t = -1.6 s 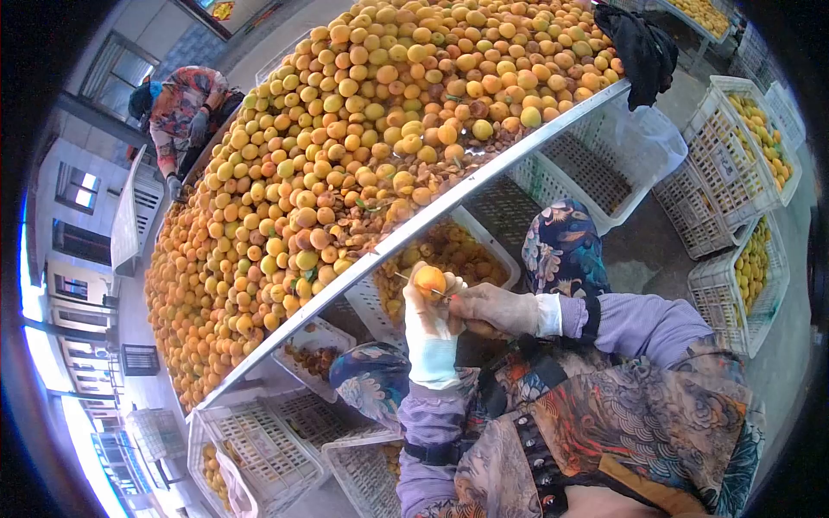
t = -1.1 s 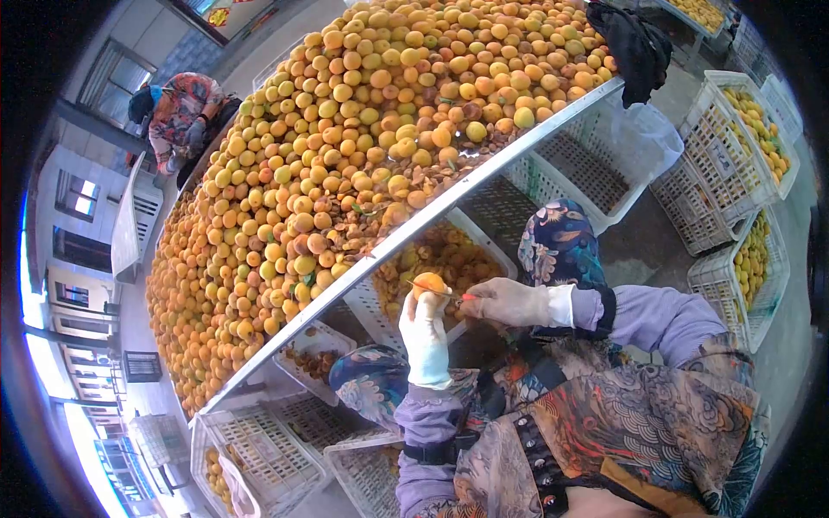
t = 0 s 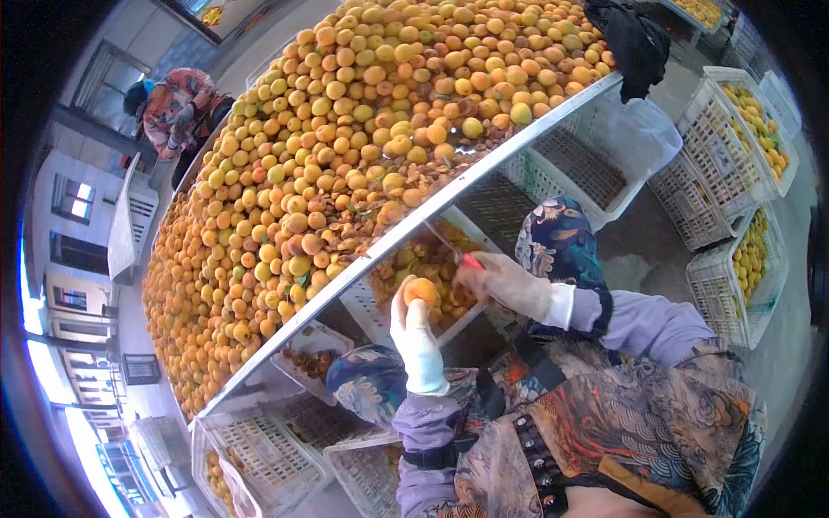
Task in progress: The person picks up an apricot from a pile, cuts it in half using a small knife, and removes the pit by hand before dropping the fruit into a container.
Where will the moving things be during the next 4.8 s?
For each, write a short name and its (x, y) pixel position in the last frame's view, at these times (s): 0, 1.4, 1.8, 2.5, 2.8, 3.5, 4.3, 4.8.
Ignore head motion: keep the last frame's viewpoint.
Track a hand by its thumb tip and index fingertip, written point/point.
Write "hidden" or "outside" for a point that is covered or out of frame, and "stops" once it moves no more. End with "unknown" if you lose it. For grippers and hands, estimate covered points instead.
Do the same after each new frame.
red-handled pitting knife: (466, 259) (435, 251) (447, 229) (462, 237) (472, 211) (479, 202) (457, 139) (468, 136)
orange apricot: (421, 294) (411, 308) (420, 307) (454, 300) (464, 303) (469, 282) (415, 224) hidden
left hand: (413, 300)/(412, 282) (383, 307)/(416, 291) (392, 303)/(426, 289) (433, 297)/(457, 285) (446, 294)/(463, 292) (450, 269)/(469, 271) (404, 207)/(412, 207) (411, 245)/(398, 234)
right hand: (457, 275)/(462, 284) (426, 263)/(432, 264) (434, 250)/(434, 256) (431, 247)/(438, 262) (453, 219)/(458, 246) (454, 206)/(459, 229) (441, 131)/(443, 150) (451, 136)/(448, 156)

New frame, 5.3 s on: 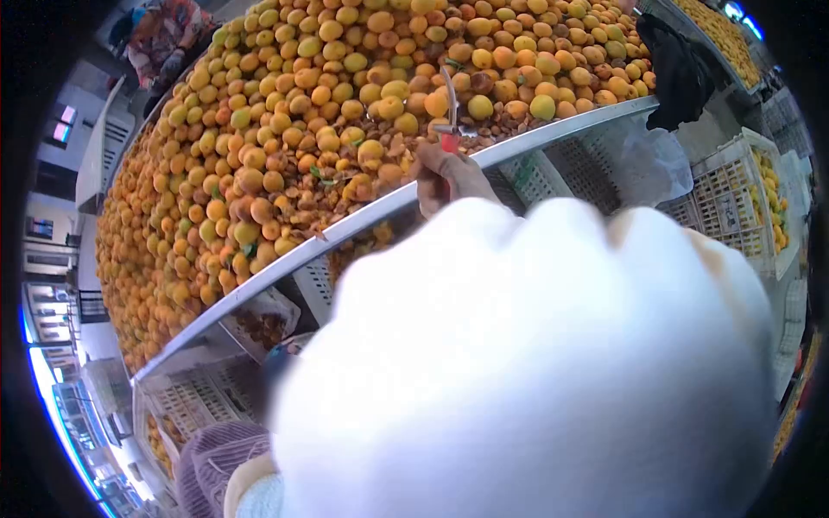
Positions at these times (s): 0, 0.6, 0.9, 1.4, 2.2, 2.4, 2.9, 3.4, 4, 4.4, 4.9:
red-handled pitting knife: (448, 142) (438, 151) (440, 147) (439, 152) (439, 153) (448, 144) (452, 147) (457, 140) (481, 131) (470, 143) (464, 148)
right hand: (422, 150)/(424, 167) (417, 155)/(412, 180) (433, 147)/(392, 171) (405, 161)/(405, 178) (412, 161)/(412, 182) (436, 170)/(412, 197) (481, 156)/(455, 172) (439, 151)/(436, 172) (465, 134)/(465, 157) (454, 144)/(445, 161) (451, 162)/(442, 180)

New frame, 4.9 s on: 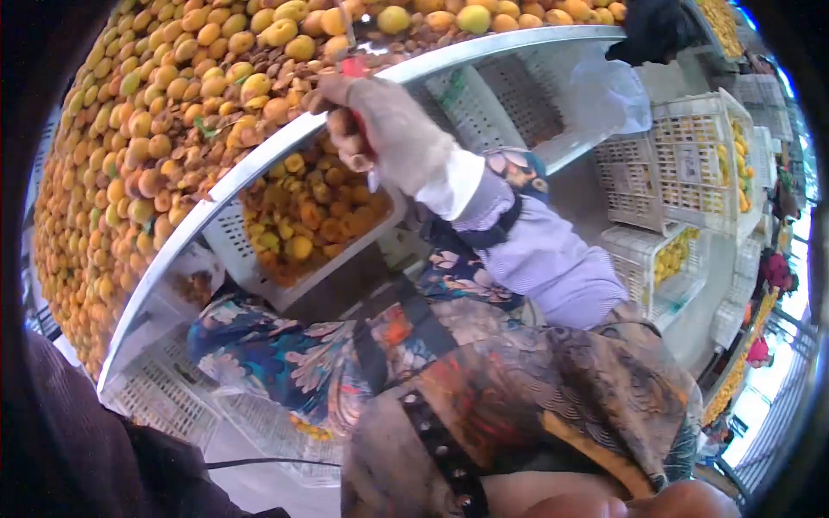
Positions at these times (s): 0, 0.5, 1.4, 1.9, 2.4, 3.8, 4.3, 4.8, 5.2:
red-handled pitting knife: (352, 70) (398, 33) (382, 57) (278, 236) (299, 254) (343, 257) (335, 264) (328, 270) (323, 275)
yellow apricot: hidden hidden outside (235, 220) (254, 232) (305, 265) (339, 265) (373, 264) (286, 255)
right hand: (335, 90)/(324, 114) (377, 40)/(358, 65) (372, 49)/(351, 72) (287, 237)/(294, 269) (311, 261)/(324, 299) (335, 269)/(336, 296) unknown

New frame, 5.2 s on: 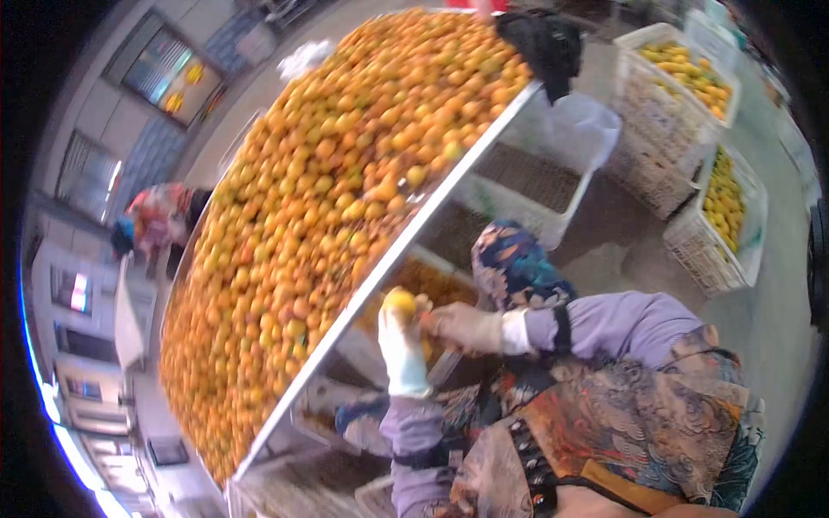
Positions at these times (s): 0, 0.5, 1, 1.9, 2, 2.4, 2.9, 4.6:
red-handled pitting knife: (425, 315) (418, 319) (418, 326) (425, 322) (425, 323) (424, 324) (421, 324) (428, 278)
yellow apricot: (400, 304) (401, 311) (395, 316) (406, 316) (405, 317) (404, 318) (400, 307) (456, 339)
left hand: (391, 310)/(401, 294) (389, 311)/(407, 307) (381, 322)/(397, 307) (391, 314)/(412, 309) (389, 316)/(411, 310) (381, 319)/(408, 311) (376, 323)/(398, 308) (467, 338)/(441, 306)
right hand: (420, 322)/(425, 337) (421, 318)/(429, 343) (420, 326)/(435, 349) (422, 328)/(426, 338) (422, 331)/(427, 341) (421, 331)/(424, 338) (422, 326)/(434, 347) (458, 284)/(438, 278)

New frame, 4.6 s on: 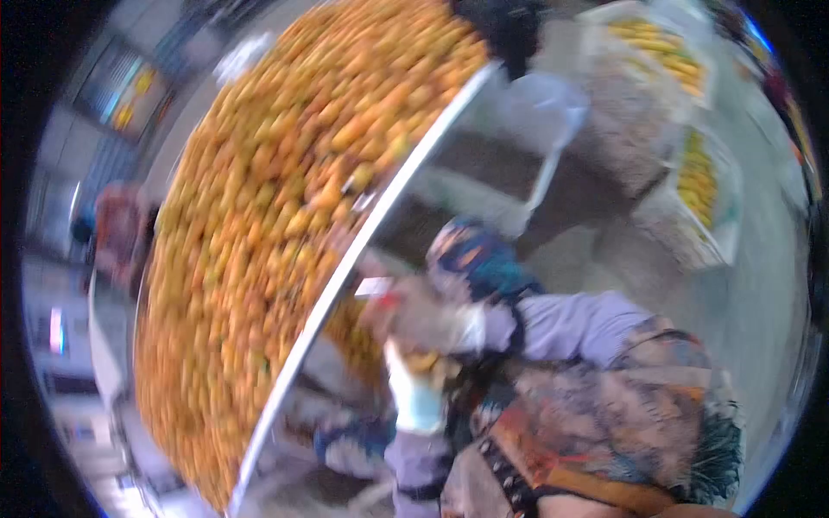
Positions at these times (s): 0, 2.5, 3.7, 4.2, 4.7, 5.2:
red-handled pitting knife: (383, 299) (416, 244) (376, 264) (360, 218) (392, 177) (405, 164)
yellow apricot: (422, 361) (421, 334) (406, 343) (266, 299) (357, 337) hidden
left hand: (434, 358)/(402, 328) (384, 325)/(405, 305) (384, 334)/(398, 319) (272, 289)/(264, 289) (336, 325)/(318, 319) (326, 207)/(306, 195)
right hand: (417, 302)/(394, 298) (397, 273)/(396, 270) (356, 263)/(364, 290) (348, 227)/(352, 235) (389, 170)/(376, 197) (407, 161)/(389, 188)

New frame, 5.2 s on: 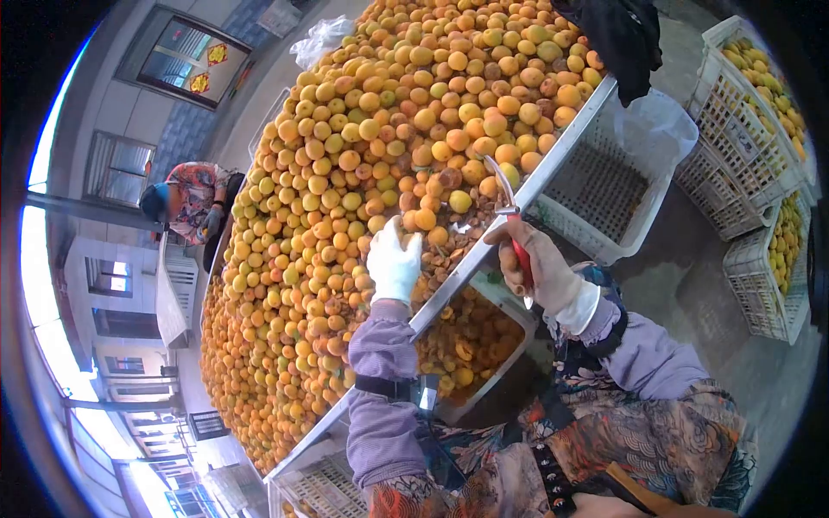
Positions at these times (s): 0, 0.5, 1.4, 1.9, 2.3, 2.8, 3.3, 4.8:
red-handled pitting knife: (513, 223) (497, 233) (460, 372) (467, 396) (469, 395) (470, 391) (469, 390) (477, 386)
orange apricot: (409, 221) (406, 220) (431, 366) (436, 392) (438, 394) (441, 385) (442, 385) (458, 375)
left hand: (419, 236)/(397, 220) (431, 224)/(409, 213) (439, 378)/(421, 350) (427, 409)/(430, 369) (429, 411)/(429, 369) (447, 397)/(437, 365) (438, 394)/(441, 362) (459, 378)/(464, 362)
right hand: (516, 222)/(493, 246) (501, 228)/(479, 256) (466, 377)/(471, 395) (470, 402)/(478, 416) (473, 402)/(480, 415) (473, 400)/(487, 411) (470, 397)/(483, 412) (474, 398)/(478, 403)

